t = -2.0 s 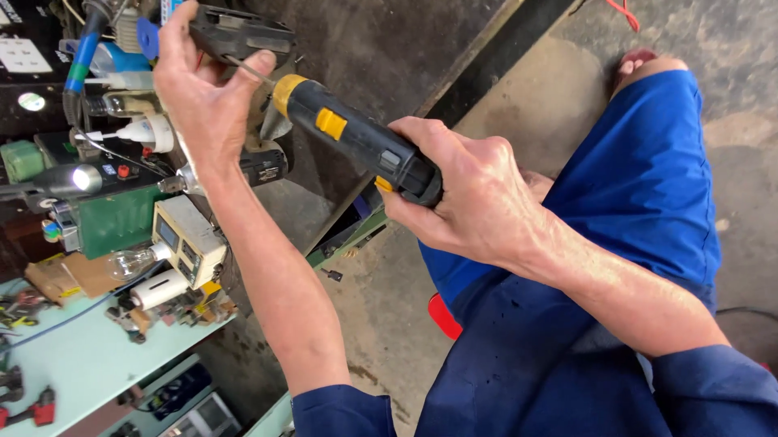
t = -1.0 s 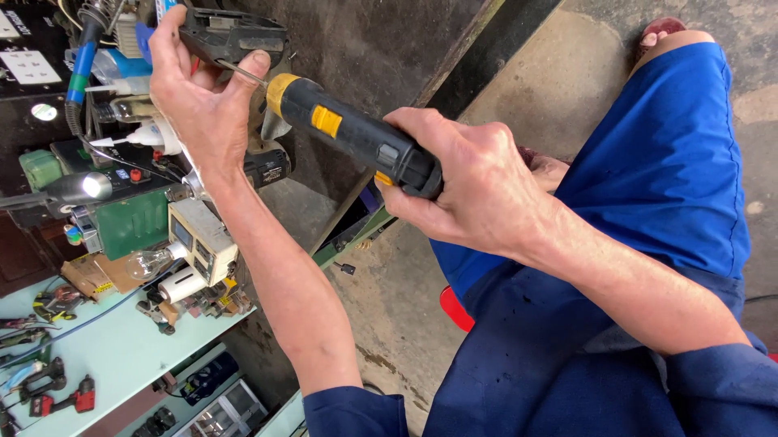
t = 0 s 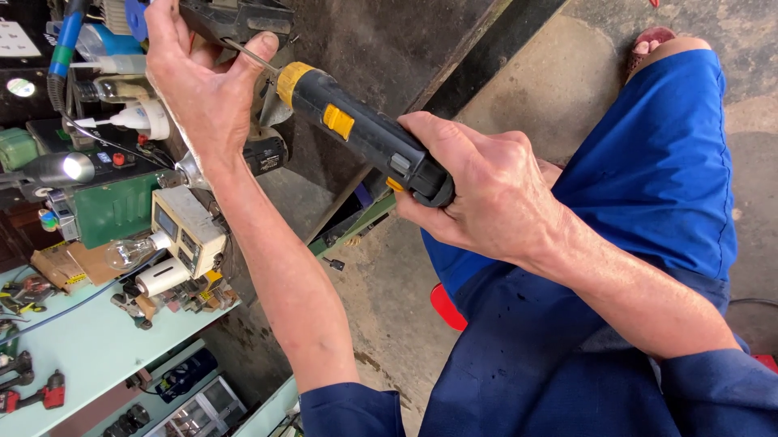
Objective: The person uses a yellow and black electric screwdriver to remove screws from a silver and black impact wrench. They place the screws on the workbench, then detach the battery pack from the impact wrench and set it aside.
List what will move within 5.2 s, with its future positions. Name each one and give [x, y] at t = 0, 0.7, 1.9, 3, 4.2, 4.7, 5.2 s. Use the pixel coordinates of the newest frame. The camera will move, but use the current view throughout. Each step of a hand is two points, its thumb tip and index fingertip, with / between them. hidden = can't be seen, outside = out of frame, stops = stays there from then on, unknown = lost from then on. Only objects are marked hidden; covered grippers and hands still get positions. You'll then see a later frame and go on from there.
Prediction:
yellow and black electric screwdriver: [362, 134] [453, 106] [426, 119] [476, 152] [560, 174] [557, 192] [496, 238]
silver and black impact wrench: [255, 91] [258, 81] [232, 106] [220, 198] [228, 194] stops
silver screwdriver bit: [252, 56] [323, 47] [302, 78] [351, 115] [436, 108] [439, 131] [444, 166]
left hand: [270, 31]/outside [261, 68]/[149, 23] [246, 146]/[208, 140] [209, 255]/[248, 236] unknown
right hand: [409, 183]/[404, 129] [483, 155]/[491, 108] [444, 167]/[448, 133] [494, 188]/[500, 176] [598, 218]/[583, 179] [598, 223]/[566, 196] [558, 223]/[530, 199]

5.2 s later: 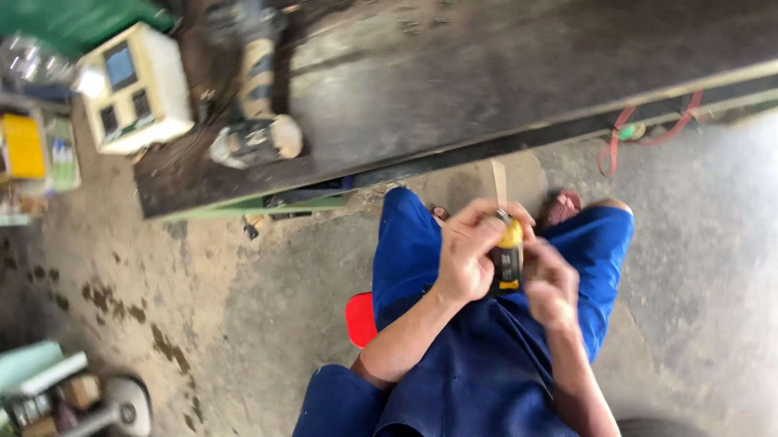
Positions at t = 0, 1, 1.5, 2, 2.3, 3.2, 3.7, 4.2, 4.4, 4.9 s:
yellow and black electric screwdriver: [508, 257] [486, 264] [528, 153] [503, 80] [501, 68] [507, 71] [504, 61] [507, 57] [516, 45] [474, 50]
left hand: [509, 224]/[525, 214] [495, 231]/[492, 230] [529, 105]/[536, 110] [496, 30]/[502, 40] [489, 26]/[498, 31] [485, 31]/[496, 32] [489, 27]/[499, 27] [497, 21]/[507, 24] [527, 19]/[529, 12] [487, 11]/[485, 15]
right hand: [537, 271]/[523, 246] [489, 197]/[508, 221] outside outside outside outside outside unknown

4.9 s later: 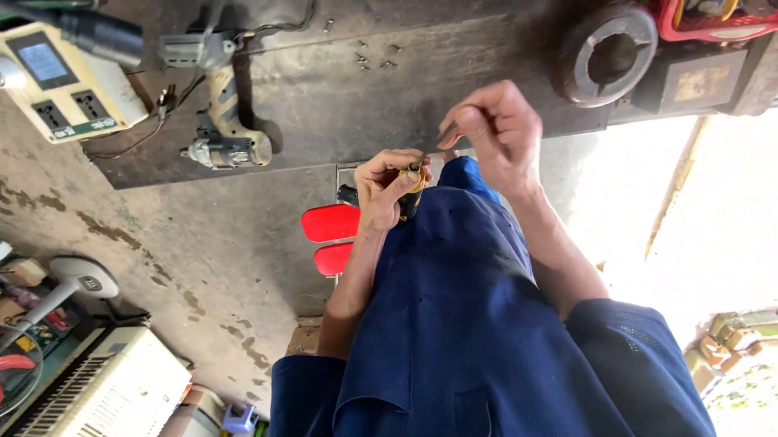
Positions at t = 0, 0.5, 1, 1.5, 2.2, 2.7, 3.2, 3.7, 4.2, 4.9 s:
yellow and black electric screwdriver: [411, 197] [368, 216] [373, 229] [391, 190] [465, 187] [443, 217] [458, 224] [468, 219] [481, 217] [480, 226]
silver and black impact wrench: [222, 103] [222, 103] [222, 103] [222, 103] [271, 111] [300, 167] [325, 154] stops
dark long screwdriver bit: [442, 137] [379, 184] [373, 195] [351, 136] [449, 115] [415, 166] [443, 171] [460, 163] [480, 161] [493, 171]
left hand: [419, 173]/[418, 163] [382, 198]/[381, 188] [382, 207]/[381, 197] [350, 148]/[367, 135] [327, 170]/[304, 136] [330, 163]/[311, 150] [327, 144]/[317, 125] outside [420, 45]/[404, 15] [490, 21]/outside
right hand: [453, 110]/[448, 116] [384, 164]/[390, 163] [369, 171]/[372, 175] [419, 238]/[388, 184] [455, 216]/[469, 173] [443, 243]/[448, 205] [456, 252]/[462, 212] [465, 247]/[473, 208] [477, 243]/[488, 209] [463, 257]/[486, 214]

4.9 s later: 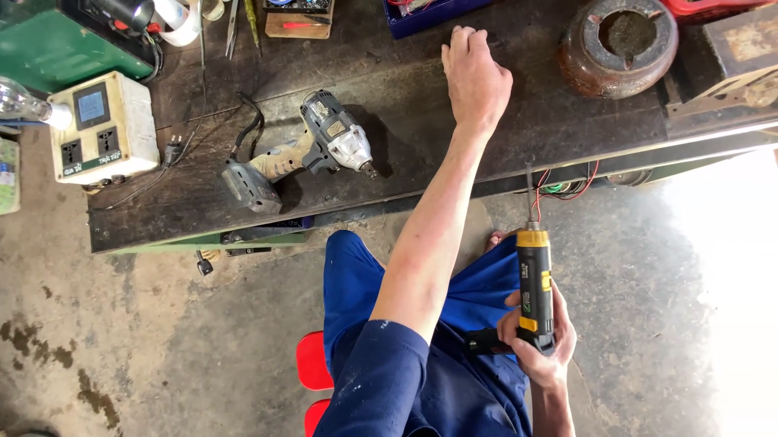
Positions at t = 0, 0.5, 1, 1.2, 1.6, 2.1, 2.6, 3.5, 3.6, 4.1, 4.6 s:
yellow and black electric screwdriver: [535, 289] [495, 299] [405, 250] [404, 244] [401, 246] [393, 264] [402, 252] stops
dark long screwdriver bit: [530, 194] [459, 207] [358, 187] [355, 184] [354, 182] [340, 190] [360, 186] [353, 184] [353, 182] [351, 181] [349, 176]
left hand: [488, 63]/[484, 34] [348, 153]/[336, 116] [339, 167]/[311, 100] [338, 163]/[310, 101] [338, 164]/[312, 103] [362, 228]/[377, 221] [365, 213]/[378, 203] [335, 165]/[299, 106] [334, 164]/[300, 106] [337, 163]/[302, 106] [325, 152]/[329, 133]
right hand: [517, 342]/[540, 276] [484, 330]/[502, 305] [408, 285]/[414, 255] [406, 279]/[413, 250] [406, 272]/[419, 242] [390, 289]/[410, 260] [400, 286]/[416, 254] [407, 286]/[411, 250] [405, 281]/[409, 249] [405, 276]/[413, 247] [407, 275]/[415, 246]

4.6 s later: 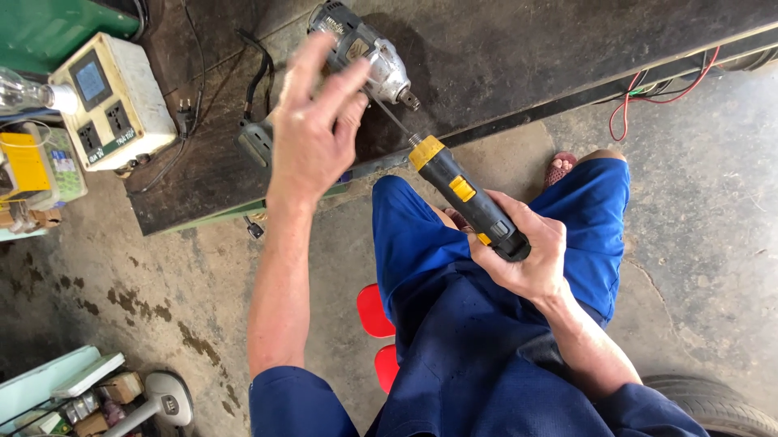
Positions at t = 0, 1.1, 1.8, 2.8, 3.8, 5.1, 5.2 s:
yellow and black electric screwdriver: [468, 198] [469, 203] [467, 205] [560, 200] [485, 177] [495, 169] [496, 168]
silver and black impact wrench: [331, 85] [331, 85] [331, 85] [331, 85] [341, 71] [334, 76] [335, 75]
dark long screwdriver bit: [391, 118] [393, 119] [391, 121] [495, 87] [420, 94] [417, 86] [417, 84]
left hand: [357, 90]/[358, 62] [363, 80]/[367, 85] [364, 85]/[367, 85] [434, 20]/[446, 18] [412, 87]/[382, 27] [410, 83]/[381, 26] [403, 77]/[382, 24]
right hand: [477, 232]/[485, 196] [480, 241]/[482, 202] [473, 244]/[481, 202] [543, 244]/[557, 207] [489, 218]/[489, 182] [504, 212]/[506, 176] [505, 212]/[505, 176]

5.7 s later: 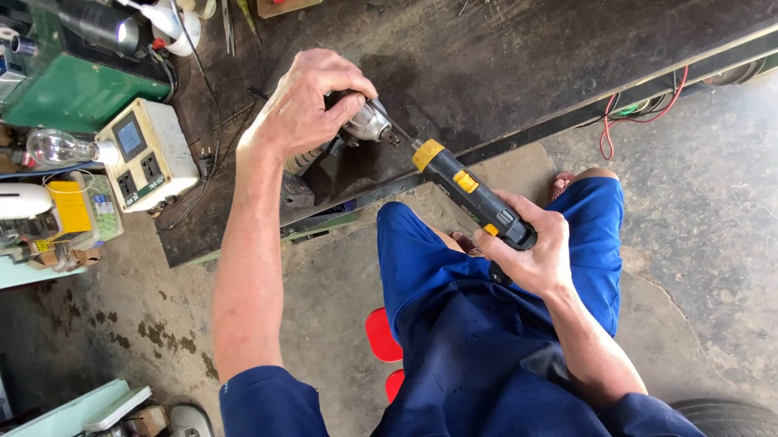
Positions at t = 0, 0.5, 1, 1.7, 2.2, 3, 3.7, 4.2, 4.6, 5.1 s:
yellow and black electric screwdriver: [472, 194] [475, 193] [475, 193] [476, 193] [529, 194] [531, 228] [468, 244] [486, 242] [480, 233] [470, 225]
silver and black impact wrench: [326, 140] [326, 140] [326, 140] [326, 140] [326, 140] [326, 140] [285, 135] [366, 107] [362, 104] [355, 99]
dark long screwdriver bit: [396, 126] [398, 125] [398, 125] [397, 125] [442, 116] [448, 160] [384, 187] [405, 180] [399, 172] [389, 168]
left hand: [361, 100]/[373, 99] [366, 103]/[376, 96] [368, 104]/[379, 99] [370, 107]/[378, 105] [398, 70]/[417, 85] [321, 208]/[271, 127] [267, 126]/[201, 50] [413, 59]/[387, 51] unknown
right hand: [485, 235]/[482, 201] [486, 236]/[486, 201] [488, 236]/[483, 203] [488, 237]/[486, 202] [537, 237]/[535, 207] [540, 266]/[532, 232] [479, 276]/[472, 246] [493, 279]/[486, 245] [493, 268]/[484, 235] [479, 259]/[470, 228]

